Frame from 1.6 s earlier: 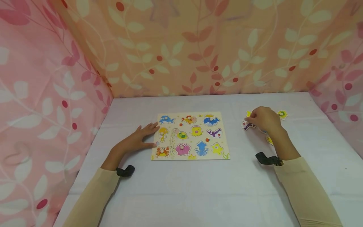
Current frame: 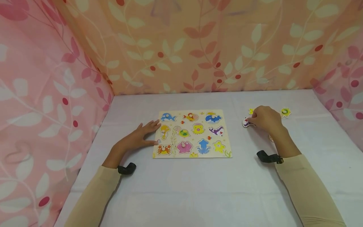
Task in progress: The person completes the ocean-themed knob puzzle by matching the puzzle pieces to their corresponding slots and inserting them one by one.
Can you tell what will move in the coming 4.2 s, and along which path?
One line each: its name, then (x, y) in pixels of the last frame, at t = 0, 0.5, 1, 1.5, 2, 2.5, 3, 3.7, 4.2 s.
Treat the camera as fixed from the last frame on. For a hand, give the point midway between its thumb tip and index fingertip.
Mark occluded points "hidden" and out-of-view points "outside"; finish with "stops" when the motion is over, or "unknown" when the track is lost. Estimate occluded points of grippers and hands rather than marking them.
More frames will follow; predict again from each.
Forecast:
purple whale puzzle piece: (248, 123) (247, 122) (242, 122) (242, 121) (242, 121) (244, 120) (235, 125) (222, 130) (216, 132)
right hand: (251, 122) (249, 120) (244, 122) (242, 124) (243, 123) (246, 123) (238, 127) (225, 132) (219, 134)

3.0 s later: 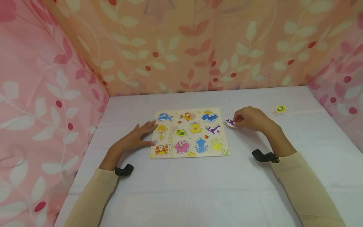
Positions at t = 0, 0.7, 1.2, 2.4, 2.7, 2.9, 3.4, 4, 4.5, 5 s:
purple whale puzzle piece: (231, 124) (218, 129) (213, 131) stops
right hand: (234, 126) (222, 131) (216, 132) (215, 134) (215, 134) (215, 134) (215, 134) (216, 132) (231, 122) (255, 117)

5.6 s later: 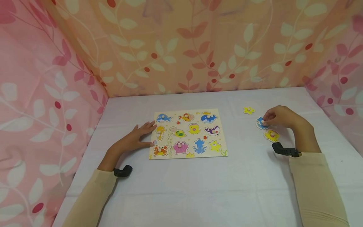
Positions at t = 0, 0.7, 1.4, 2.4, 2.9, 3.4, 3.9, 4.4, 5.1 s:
blue squid puzzle piece: (262, 123) (262, 123) (258, 121) (239, 123) (228, 128) (217, 136) (206, 144) (201, 146) (199, 147)
right hand: (264, 123) (263, 123) (260, 121) (241, 124) (228, 129) (218, 138) (206, 145) (201, 147) (198, 148)

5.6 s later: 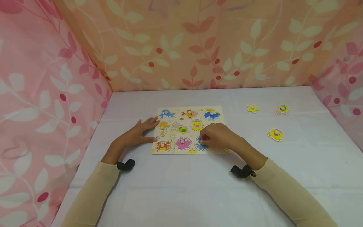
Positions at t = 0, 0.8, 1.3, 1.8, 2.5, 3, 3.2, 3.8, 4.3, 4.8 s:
yellow octopus puzzle piece: (275, 134) (275, 134) (275, 134) (275, 134) (276, 135) (276, 134) (276, 132) (262, 128) (244, 123) (226, 122)
right hand: (201, 145) (222, 132) (250, 134) (276, 132) (278, 136) (278, 135) (278, 133) (263, 129) (243, 123) (225, 122)

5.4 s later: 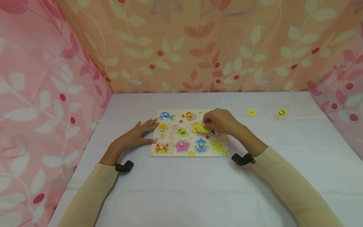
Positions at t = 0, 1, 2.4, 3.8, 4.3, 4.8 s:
yellow octopus puzzle piece: (204, 127) (196, 128) stops
right hand: (203, 127) (195, 128) (194, 129) (202, 125) (216, 121) (233, 113)

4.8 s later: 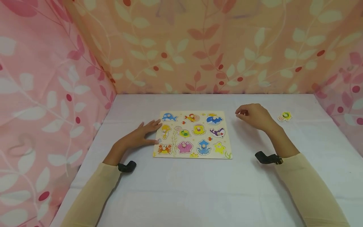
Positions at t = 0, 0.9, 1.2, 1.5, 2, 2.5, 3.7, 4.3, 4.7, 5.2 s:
yellow starfish puzzle piece: (255, 114) (255, 114) (255, 114) (255, 114) (253, 113) (247, 117) (227, 139) (221, 147) stops
right hand: (236, 115) (258, 113) (258, 113) (256, 113) (255, 112) (248, 118) (228, 140) (221, 148) stops

